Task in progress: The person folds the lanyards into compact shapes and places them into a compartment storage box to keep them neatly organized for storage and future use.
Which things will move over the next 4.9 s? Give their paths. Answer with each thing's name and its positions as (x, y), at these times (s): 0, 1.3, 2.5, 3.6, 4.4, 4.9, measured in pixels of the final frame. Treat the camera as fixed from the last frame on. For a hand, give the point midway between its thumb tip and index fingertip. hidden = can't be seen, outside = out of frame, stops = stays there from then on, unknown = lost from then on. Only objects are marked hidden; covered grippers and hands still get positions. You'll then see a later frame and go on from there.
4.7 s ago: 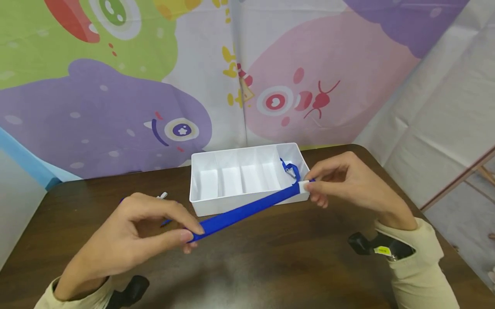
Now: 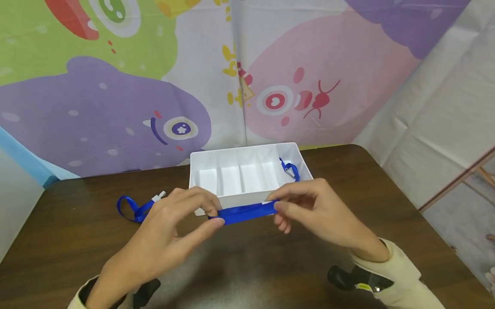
blue lanyard with white clip: (245, 213) (247, 232) (238, 225) (241, 223) (261, 218) (250, 188)
left hand: (218, 222) (224, 246) (240, 219) (236, 226) (239, 216) (226, 207)
right hand: (268, 205) (264, 218) (244, 220) (246, 224) (266, 219) (254, 191)

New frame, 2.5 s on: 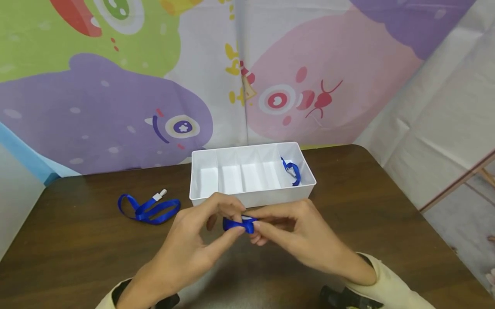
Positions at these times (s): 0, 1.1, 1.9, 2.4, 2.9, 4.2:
blue lanyard with white clip: (240, 224) (243, 222) (263, 217) (251, 187) (256, 175) (249, 184)
left hand: (242, 217) (238, 225) (241, 215) (227, 206) (228, 216) (228, 217)
right hand: (246, 219) (248, 223) (268, 219) (255, 190) (257, 176) (248, 186)

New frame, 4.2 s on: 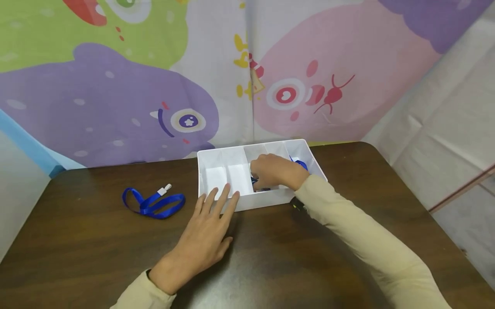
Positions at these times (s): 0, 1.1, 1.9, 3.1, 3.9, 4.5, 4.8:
blue lanyard with white clip: (152, 203) (152, 203) (164, 211) (184, 242) (203, 215) (208, 205) (218, 200)
left hand: (234, 214) (171, 188) (164, 194) (217, 222) (201, 213) stops
right hand: (254, 183) (253, 191) (245, 203) (222, 228) (267, 195) (294, 169) (308, 159)

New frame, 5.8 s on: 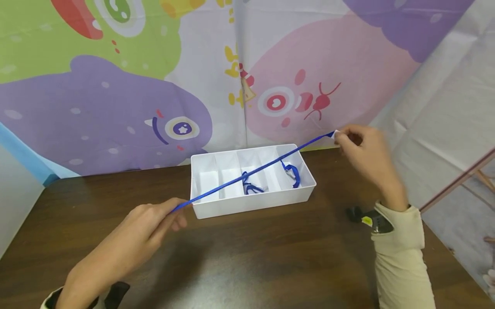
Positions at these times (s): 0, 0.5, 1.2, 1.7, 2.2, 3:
blue lanyard with white clip: (246, 176) (250, 181) (255, 172) (257, 174) (260, 175) hidden
left hand: (185, 213) (182, 218) (179, 206) (174, 215) (165, 215) unknown
right hand: (330, 140) (340, 133) (350, 127) (351, 128) (349, 131) unknown

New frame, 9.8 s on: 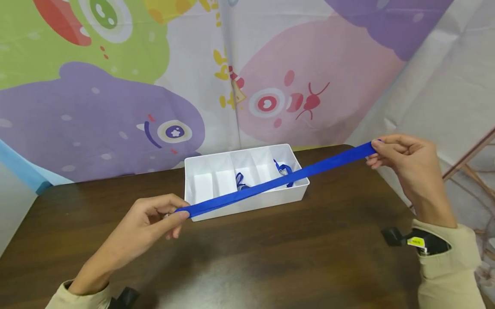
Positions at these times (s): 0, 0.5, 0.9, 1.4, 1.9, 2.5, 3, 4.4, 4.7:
blue lanyard with white clip: (276, 183) (272, 185) (271, 184) (276, 187) (278, 186) (281, 188) (284, 190) (278, 201) (248, 225)
left hand: (190, 212) (186, 217) (180, 213) (192, 216) (193, 213) (196, 227) (203, 221) (204, 230) (206, 240)
right hand: (366, 143) (358, 149) (359, 149) (360, 149) (362, 148) (365, 148) (366, 147) (350, 159) (302, 182)

